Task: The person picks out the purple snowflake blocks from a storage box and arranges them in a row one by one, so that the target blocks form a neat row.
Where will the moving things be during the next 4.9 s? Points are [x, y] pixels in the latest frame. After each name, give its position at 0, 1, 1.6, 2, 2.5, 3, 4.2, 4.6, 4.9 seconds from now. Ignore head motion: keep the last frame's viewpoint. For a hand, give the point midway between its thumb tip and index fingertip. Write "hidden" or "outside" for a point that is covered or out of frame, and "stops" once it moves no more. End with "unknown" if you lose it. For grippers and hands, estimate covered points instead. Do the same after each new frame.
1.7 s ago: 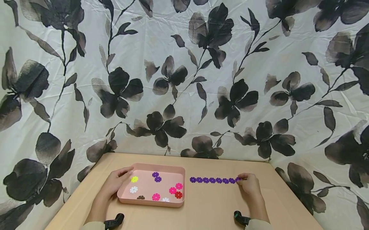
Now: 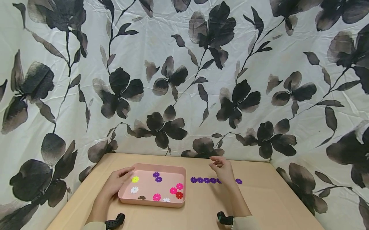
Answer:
right hand: [209, 162] [183, 172] [170, 175] [165, 175] [161, 176] [158, 179] [158, 186] stops

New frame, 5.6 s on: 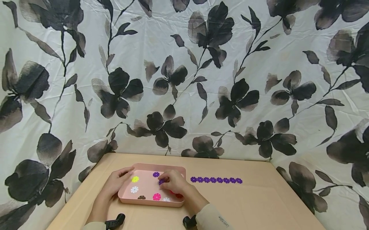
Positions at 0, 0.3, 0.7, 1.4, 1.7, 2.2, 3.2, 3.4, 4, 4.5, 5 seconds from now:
purple snowflake block: [161, 182] [166, 173] [176, 171] [196, 165] [204, 164] [216, 162] [233, 158] [235, 159] [242, 166] [244, 172] [244, 174]
right hand: [157, 184] [163, 174] [172, 172] [193, 167] [202, 165] [214, 162] [231, 159] [234, 160] [241, 168] [243, 173] [244, 175]

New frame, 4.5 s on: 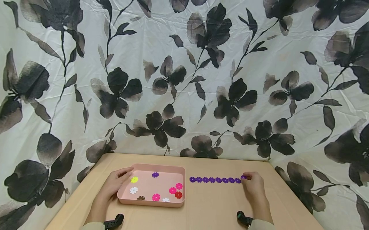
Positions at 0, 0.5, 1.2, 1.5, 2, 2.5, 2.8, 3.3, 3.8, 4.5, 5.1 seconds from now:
right hand: [243, 179] [244, 180] [245, 180] [238, 173] [217, 165] [202, 166] [195, 166] [185, 169] [174, 172] [165, 174] [158, 176]

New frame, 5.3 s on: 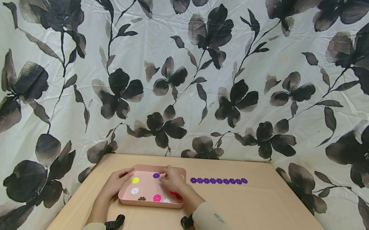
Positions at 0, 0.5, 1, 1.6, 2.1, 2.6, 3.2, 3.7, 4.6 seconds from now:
purple snowflake block: [156, 176] [156, 176] [156, 177] [156, 180] [155, 182] [157, 183] [157, 182] [158, 181] [175, 174]
right hand: [157, 178] [155, 177] [154, 181] [153, 182] [154, 185] [155, 185] [155, 186] [156, 183] [174, 175]

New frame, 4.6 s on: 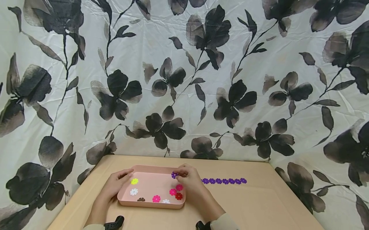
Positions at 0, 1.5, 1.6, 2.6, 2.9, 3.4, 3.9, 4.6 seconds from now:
purple snowflake block: [174, 175] [216, 163] [218, 163] [243, 168] [246, 170] [249, 173] [249, 176] [249, 177]
right hand: [173, 176] [217, 164] [219, 164] [245, 168] [247, 172] [250, 176] [250, 178] [250, 179]

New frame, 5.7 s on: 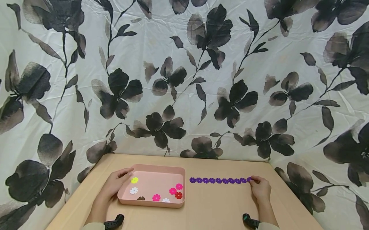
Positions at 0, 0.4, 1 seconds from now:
right hand: [252, 180] [252, 180] [246, 173]

